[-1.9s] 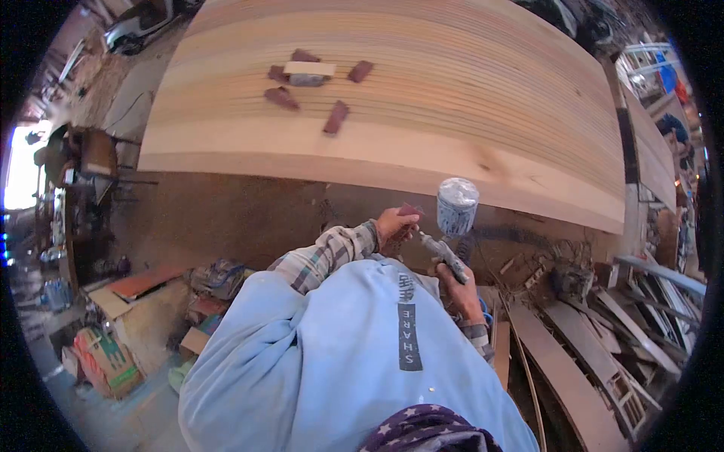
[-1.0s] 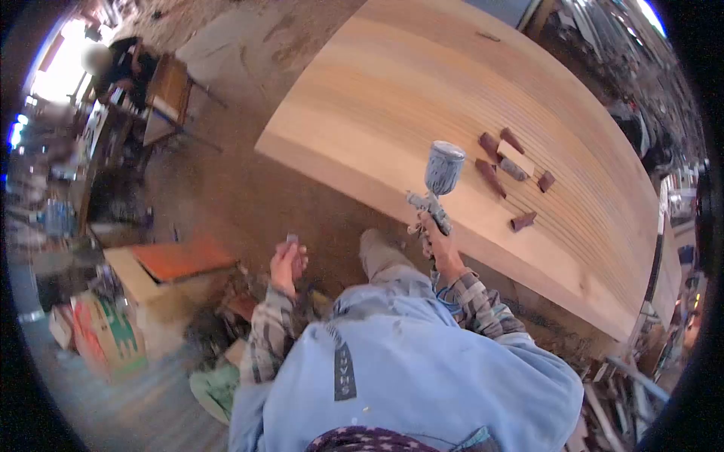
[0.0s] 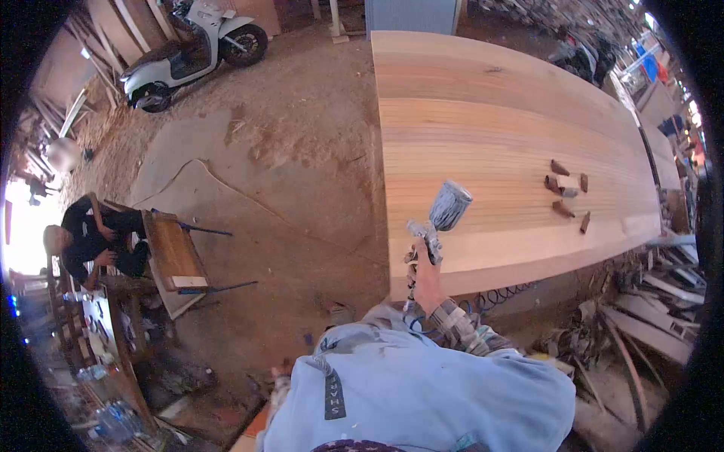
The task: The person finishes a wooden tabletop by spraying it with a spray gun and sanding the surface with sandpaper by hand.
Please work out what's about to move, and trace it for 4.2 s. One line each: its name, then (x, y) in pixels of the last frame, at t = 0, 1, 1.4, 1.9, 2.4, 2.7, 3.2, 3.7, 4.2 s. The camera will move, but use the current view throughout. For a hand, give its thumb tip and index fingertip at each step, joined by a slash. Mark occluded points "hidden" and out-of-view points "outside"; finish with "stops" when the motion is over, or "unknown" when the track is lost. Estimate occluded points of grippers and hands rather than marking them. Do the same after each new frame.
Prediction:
paint-stained spray gun with cup: (439, 223) (401, 83) (384, 90) (449, 139) (460, 164) (464, 167) (473, 192) (500, 283) (542, 244)
blue coiled air hose: (498, 296) (360, 163) hidden hidden hidden hidden (411, 285) (459, 299) (575, 370)
small worn folded sandpaper: hidden hidden (352, 103) (378, 153) (403, 205) (416, 235) (404, 335) hidden hidden
left hand: (288, 358)/(287, 356) (248, 236)/(246, 239) (351, 107)/(352, 112) (432, 149)/(434, 153) (446, 172)/(442, 177) (448, 179)/(446, 183) (461, 197)/(452, 209) (488, 291)/(479, 289) (542, 240)/(530, 260)
right hand: (420, 241)/(415, 251) (386, 89)/(382, 100) (363, 116)/(380, 111) (409, 158)/(440, 153) (415, 243)/(415, 243) (416, 230)/(416, 234) (411, 333)/(405, 333) (424, 299)/(423, 298) (581, 396)/(590, 383)

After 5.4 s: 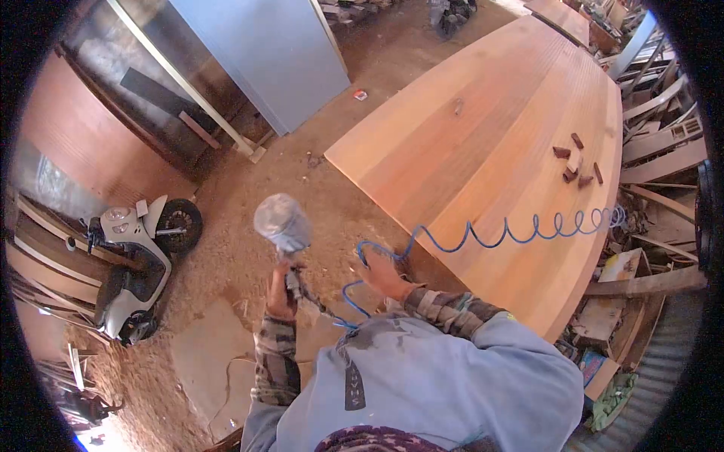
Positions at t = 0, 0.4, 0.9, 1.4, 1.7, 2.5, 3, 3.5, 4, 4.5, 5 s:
paint-stained spray gun with cup: (286, 240) (339, 156) (359, 129) (346, 132) (366, 147) (386, 176) (425, 183) (502, 106) (529, 72) (507, 92) (444, 155)
blue coiled air hose: (503, 232) (474, 183) (490, 181) (454, 162) (464, 179) (482, 187) (534, 191) (549, 151) (562, 131) (560, 132) (540, 170)
small worn folded sandpaper: hidden hidden (423, 184) (351, 156) (338, 157) (314, 157) (455, 100) (442, 113) (442, 112) (442, 111) (446, 120)
left hand: (282, 265)/(297, 266) (330, 171)/(333, 173) (347, 141)/(352, 144) (333, 144)/(339, 150) (344, 154)/(349, 162) (319, 160)/(321, 161) (451, 110)/(444, 96) (434, 114)/(434, 109) (435, 114)/(436, 107) (434, 113)/(436, 107) (433, 122)/(437, 116)
right hand: (355, 270)/(359, 250) (337, 209)/(341, 184) (396, 188)/(420, 175) (327, 180)/(360, 155) (329, 182)/(358, 163) (364, 194)/(376, 197) (401, 196)/(407, 197) (485, 111)/(483, 116) (517, 69)/(516, 78) (494, 96)/(498, 107) (435, 175)/(440, 174)

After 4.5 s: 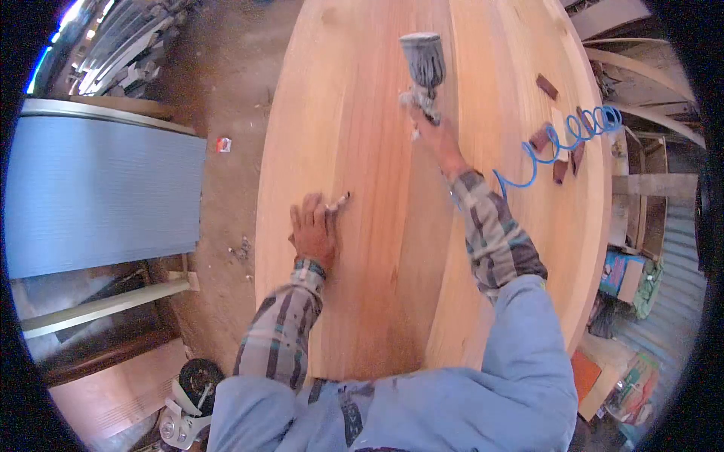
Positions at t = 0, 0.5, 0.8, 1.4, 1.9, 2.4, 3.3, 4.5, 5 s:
paint-stained spray gun with cup: (423, 79) (393, 307) (388, 378) (513, 362) (581, 337) (604, 326) (626, 315) (635, 135) (625, 94)
blue coiled air hose: (554, 138) (549, 289) (551, 344) (603, 325) (595, 368) (622, 320) (648, 303) (660, 151) (657, 135)
small worn folded sandpaper: (338, 203) (355, 218) (402, 262) (476, 331) (549, 324) (579, 303) (578, 292) (544, 114) (535, 77)
wooden sanding block: (561, 138) (561, 138) (561, 138) (561, 138) (561, 138) (561, 138) (561, 138) (541, 115) (531, 81)
folded maroon sandpaper piece: (546, 86) (546, 86) (546, 86) (546, 86) (546, 86) (546, 86) (546, 86) (546, 86) (540, 68)
folded maroon sandpaper piece: (539, 139) (539, 139) (539, 139) (539, 139) (539, 139) (539, 139) (539, 139) (519, 140) hidden
left hand: (328, 217)/(324, 205) (338, 236)/(338, 221) (364, 341)/(371, 328) (466, 342)/(463, 330) (537, 334)/(539, 323) (577, 310)/(574, 301) (575, 300)/(574, 293) (556, 130)/(539, 109) (544, 85)/(528, 75)
right hand: (407, 107)/(418, 113) (400, 352)/(404, 333) (404, 410)/(406, 394) (511, 390)/(511, 378) (570, 367)/(569, 361) (600, 350)/(600, 341) (630, 333)/(628, 325) (647, 158)/(642, 156) (637, 115)/(632, 115)

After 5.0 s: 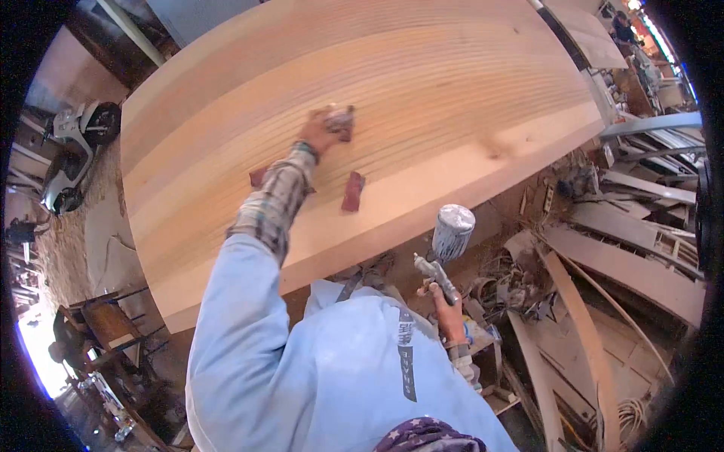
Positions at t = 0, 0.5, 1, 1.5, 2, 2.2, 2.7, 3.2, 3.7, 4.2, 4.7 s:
paint-stained spray gun with cup: (446, 251) (430, 238) (423, 228) (421, 224) (426, 229) (426, 230) (431, 225) (423, 179) (379, 9) (520, 21) (530, 20)
blue coiled air hose: (436, 345) (456, 327) (476, 308) (470, 298) (467, 300) (469, 300) (466, 308) (461, 288) (454, 169) (535, 172) (563, 169)
small worn folded sandpaper: (337, 118) (320, 155) (300, 203) (303, 202) (298, 194) (295, 189) hidden hidden hidden hidden hidden
wooden sanding block: (338, 122) (373, 129) (300, 200) (306, 198) (302, 189) (301, 184) (358, 206) (391, 242) (389, 213) (414, 215) (442, 189)
folded maroon sandpaper piece: (353, 191) (353, 191) (353, 191) (353, 191) (353, 191) (353, 191) (369, 212) hidden hidden hidden hidden
folded maroon sandpaper piece: (288, 194) (288, 194) (316, 206) (318, 204) (314, 197) (312, 190) hidden hidden hidden hidden hidden
left hand: (342, 133)/(333, 111) (357, 139)/(357, 123) (298, 211)/(292, 175) (304, 220)/(295, 187) (301, 206)/(289, 183) (296, 200)/(288, 181) (357, 224)/(351, 194) (382, 259)/(379, 227) (397, 234)/(386, 209) (421, 225)/(413, 206) (458, 188)/(446, 180)
right hand: (431, 286)/(427, 281) (423, 278)/(417, 274) (421, 271)/(416, 267) (418, 268)/(415, 262) (421, 270)/(417, 263) (421, 271)/(417, 266) (422, 268)/(416, 260) (422, 221)/(414, 224) (375, 43)/(375, 54) (508, 29)/(507, 40) (519, 26)/(519, 35)

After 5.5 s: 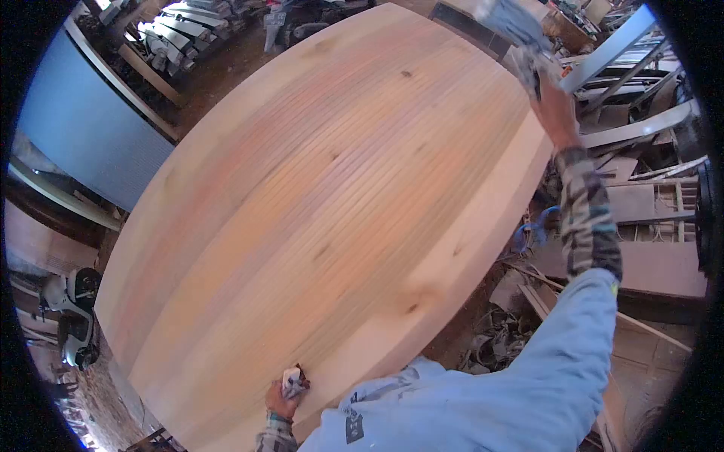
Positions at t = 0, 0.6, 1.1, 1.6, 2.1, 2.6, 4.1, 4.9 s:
paint-stained spray gun with cup: (520, 40) (358, 66) (477, 58) (443, 34) (527, 78) (474, 195) (548, 305) (518, 401)
blue coiled air hose: (532, 229) (522, 192) (477, 137) (502, 183) (521, 230) (524, 254) (516, 328) (486, 319)
wooden sanding block: (294, 382) (310, 369) (348, 314) (356, 299) (351, 300) (391, 240) (467, 287) (452, 329)
left hand: (304, 392)/(292, 382) (322, 375)/(309, 366) (358, 319)/(345, 314) (346, 295)/(344, 292) (363, 308)/(351, 300) (405, 255)/(395, 238) (473, 307)/(468, 297) (451, 345)/(450, 333)
right hand: (526, 89)/(535, 68) (357, 94)/(352, 108) (461, 67)/(462, 76) (431, 41)/(434, 52) (512, 87)/(519, 96) (482, 236)/(475, 230) (535, 324)/(529, 325) (497, 396)/(497, 393)

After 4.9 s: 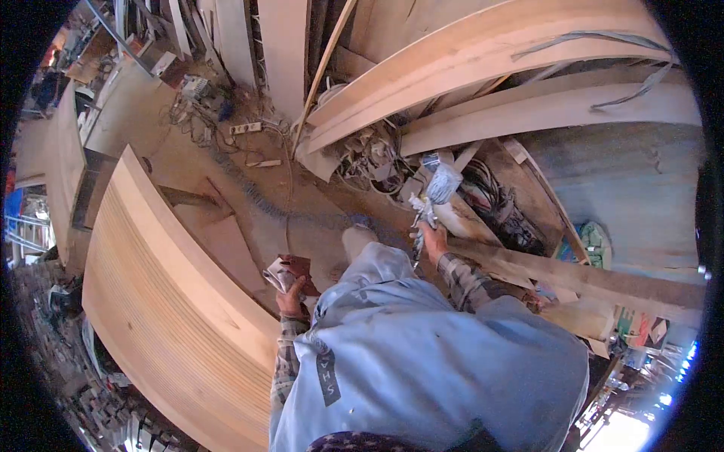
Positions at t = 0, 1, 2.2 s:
paint-stained spray gun with cup: (434, 195) (414, 187) (144, 79)
blue coiled air hose: (305, 218) (279, 216) (139, 129)
wooden sanding block: (283, 273) (260, 245) (137, 170)
left hand: (300, 281)/(291, 274) (277, 248)/(274, 249) (146, 162)/(144, 164)
right hand: (412, 222)/(414, 219) (387, 203)/(389, 200) (141, 91)/(148, 94)

